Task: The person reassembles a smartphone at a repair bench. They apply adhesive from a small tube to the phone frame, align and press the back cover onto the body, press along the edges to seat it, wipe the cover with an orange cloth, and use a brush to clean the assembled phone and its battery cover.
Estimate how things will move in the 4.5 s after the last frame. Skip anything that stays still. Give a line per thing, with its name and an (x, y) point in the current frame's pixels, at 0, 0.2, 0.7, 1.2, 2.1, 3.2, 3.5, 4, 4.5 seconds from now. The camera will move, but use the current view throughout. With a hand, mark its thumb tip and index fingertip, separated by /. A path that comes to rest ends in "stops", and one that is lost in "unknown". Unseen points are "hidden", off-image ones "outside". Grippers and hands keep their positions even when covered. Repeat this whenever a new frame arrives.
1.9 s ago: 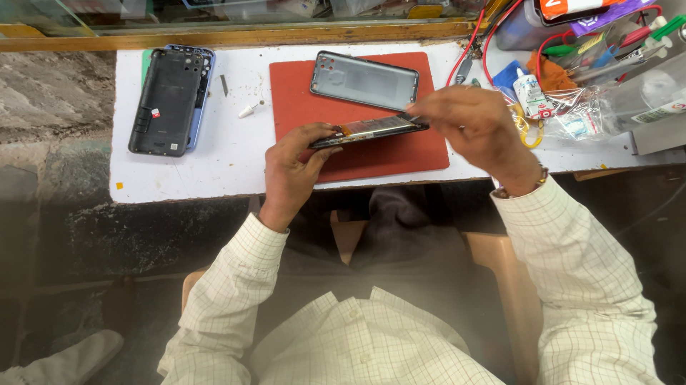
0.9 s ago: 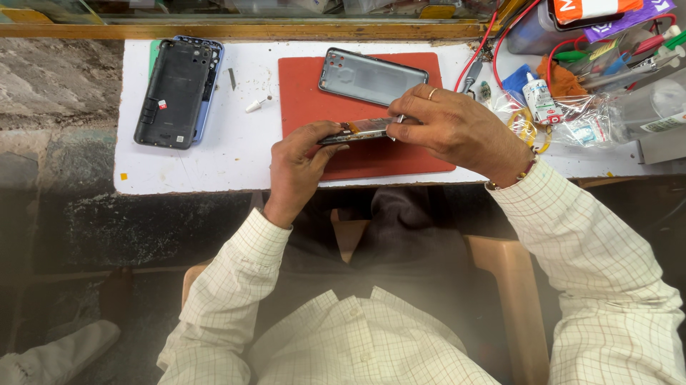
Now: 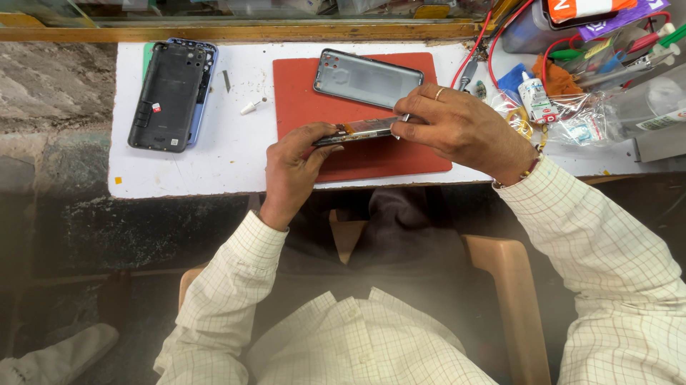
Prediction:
smartphone body with exposed battery: (369, 130) (368, 130) (370, 132) (369, 131) (379, 122) (333, 104) (330, 105) (327, 108) (321, 109)
small metal razor blade: (402, 126) (405, 122) (413, 125) (378, 130) hidden (333, 118) (327, 117) (322, 136) (319, 153)
left hand: (333, 146)/(332, 127) (334, 146)/(332, 127) (333, 146)/(332, 129) (333, 145)/(331, 126) (371, 119)/(312, 52) (305, 79)/(337, 69) (302, 77)/(334, 78) (299, 79)/(329, 88) (292, 78)/(322, 91)
right hand: (411, 134)/(399, 127) (416, 134)/(404, 127) (428, 132)/(412, 127) (394, 131)/(375, 130) (415, 158)/(425, 158) (344, 120)/(335, 107) (334, 120)/(325, 109) (333, 135)/(318, 129) (333, 158)/(317, 154)

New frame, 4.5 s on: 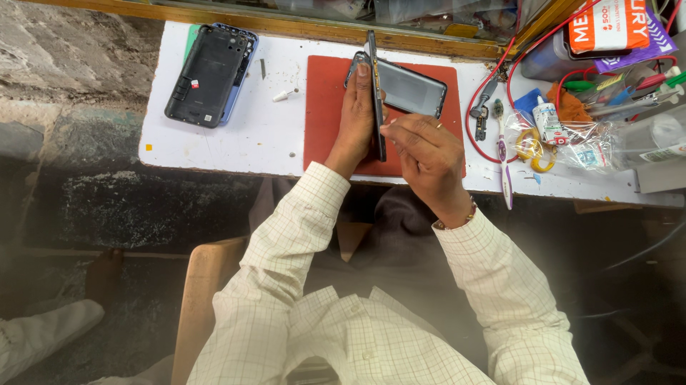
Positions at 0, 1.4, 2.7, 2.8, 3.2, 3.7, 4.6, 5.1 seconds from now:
smartphone body with exposed battery: (377, 96) (370, 94) (368, 97) (368, 97) (378, 118) (394, 146) (384, 142) (385, 140)
small metal razor blade: (386, 126) (372, 120) (377, 161) (378, 168) (387, 190) (403, 187) (396, 113) (398, 112)
left hand: (360, 66)/(378, 82) (351, 66)/(371, 80) (350, 68)/(370, 81) (350, 69)/(370, 83) (346, 82)/(378, 112) (381, 144)/(368, 184) (366, 79)/(388, 124) (371, 78)/(387, 122)
right hand: (395, 133)/(386, 125) (381, 123)/(375, 115) (386, 168)/(380, 165) (385, 174)/(379, 171) (389, 187)/(397, 185) (402, 181)/(407, 172) (403, 120)/(408, 103) (403, 120)/(402, 106)

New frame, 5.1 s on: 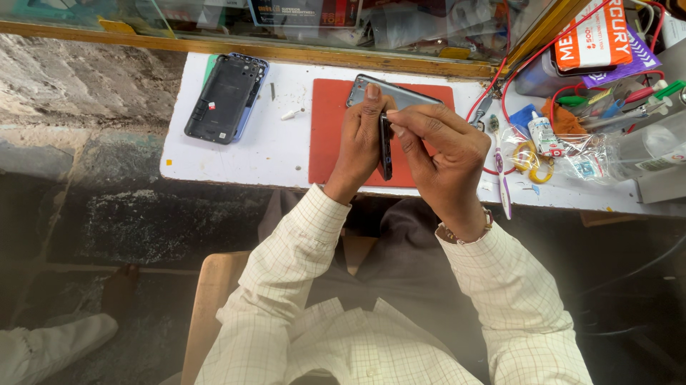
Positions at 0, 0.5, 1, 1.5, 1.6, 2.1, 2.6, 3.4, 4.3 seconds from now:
smartphone body with exposed battery: (385, 144) (385, 137) (388, 131) (386, 123) (386, 121) (376, 114) (376, 111) (363, 107) (356, 99)
small metal razor blade: (392, 115) (390, 125) (396, 140) (391, 164) (383, 172) (405, 113) (388, 98) (368, 119) (381, 159)
left hand: (370, 89)/(387, 129) (369, 79)/(386, 123) (370, 71)/(390, 118) (366, 62)/(386, 112) (365, 62)/(387, 109) (330, 46)/(360, 91) (336, 39)/(362, 90) (315, 36)/(351, 77) (305, 26)/(340, 66)
right hand: (398, 122)/(396, 110) (400, 131)/(396, 120) (410, 146)/(402, 134) (405, 171)/(395, 162) (400, 177)/(390, 168) (413, 127)/(416, 113) (395, 107)/(392, 96) (378, 124)/(375, 119) (395, 161)/(385, 157)

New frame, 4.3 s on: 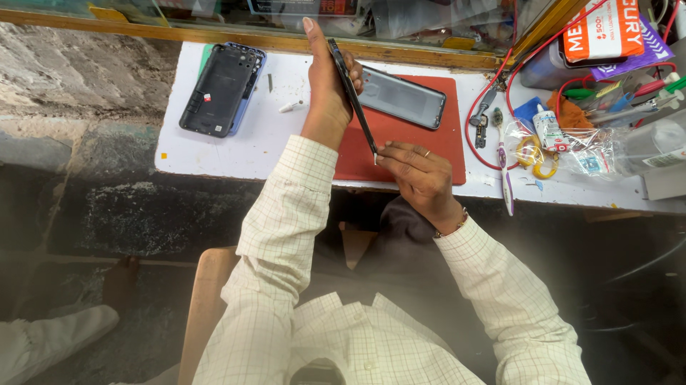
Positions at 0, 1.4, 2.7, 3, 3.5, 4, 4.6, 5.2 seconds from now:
smartphone body with exposed battery: (353, 96) (353, 114) (383, 156) (383, 155) (379, 147) (377, 137) (378, 132) (385, 130)
small metal razor blade: (376, 158) hidden (396, 130) (396, 122) (391, 133) (384, 153) (389, 172) (400, 144)
left hand: (301, 21)/(337, 63) (295, 66)/(343, 84) (367, 102)/(379, 134) (370, 102)/(397, 131) (367, 86)/(383, 127) (364, 77)/(380, 122) (365, 72)/(380, 119) (372, 70)/(384, 118)
right hand: (391, 160)/(381, 156) (385, 164)/(397, 155) (406, 127)/(403, 113) (405, 123)/(404, 106) (399, 132)/(397, 119) (396, 156)/(388, 147) (396, 177)/(390, 168) (406, 149)/(404, 138)

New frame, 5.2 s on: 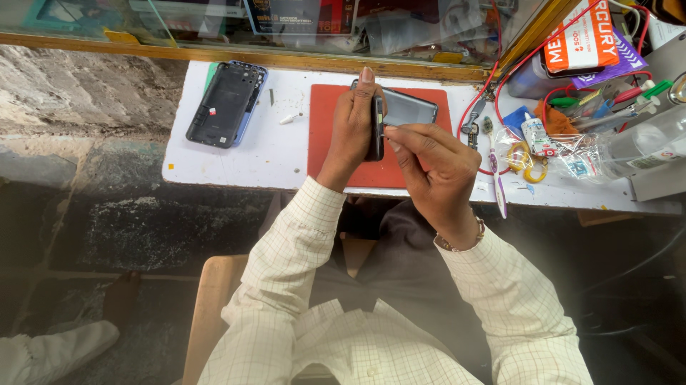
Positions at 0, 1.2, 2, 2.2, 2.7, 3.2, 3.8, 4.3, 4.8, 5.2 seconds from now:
smartphone body with exposed battery: (377, 127) (430, 197) (337, 144) (330, 145) (325, 138) (343, 143) (351, 148) (352, 150) (347, 150) (341, 149)
small metal razor blade: (386, 129) (495, 125) hidden hidden hidden hidden (466, 135) stops
purple and white toothbrush: (494, 168) hidden (490, 155) (489, 157) (503, 148) (509, 148) (365, 182) (379, 179) (407, 162) (403, 173)
left hand: (363, 72)/(376, 117) (414, 114)/(426, 163) (294, 87)/(321, 129) (283, 96)/(311, 132) (271, 99)/(314, 113) (331, 149)/(333, 141) (339, 166)/(339, 149) (339, 169)/(339, 149) (332, 163)/(333, 149) (322, 153)/(326, 148)
right hand: (394, 139)/(392, 128) (503, 127)/(505, 119) (490, 165)/(497, 150) (491, 168)/(500, 152) (512, 163)/(515, 140) (508, 150)/(516, 128) (380, 210)/(371, 174) (386, 204)/(380, 170) (411, 174)/(410, 152) (408, 184)/(406, 164)

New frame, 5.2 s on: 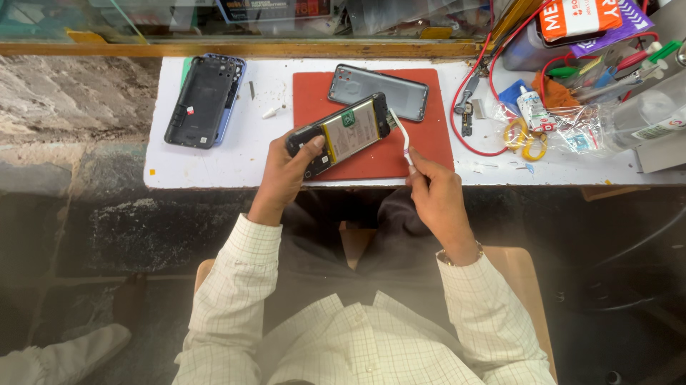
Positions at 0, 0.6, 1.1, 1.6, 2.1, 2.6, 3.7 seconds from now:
smartphone body with exposed battery: (341, 135) (348, 121) (356, 111) (351, 125) (351, 128) (350, 127) (369, 146)
purple and white toothbrush: (408, 156) (398, 160) (349, 204) (369, 192) (367, 190) (419, 126) (462, 93)
left hand: (320, 140)/(325, 134) (313, 129)/(319, 126) (320, 123)/(329, 124) (293, 124)/(327, 113) (276, 135)/(330, 124) (311, 133)/(328, 124) (334, 122)/(331, 124)
right hand: (414, 167)/(410, 146) (393, 181)/(400, 152) (355, 225)/(352, 195) (376, 219)/(361, 186) (380, 215)/(362, 183) (431, 147)/(425, 121) (531, 100)/(531, 93)

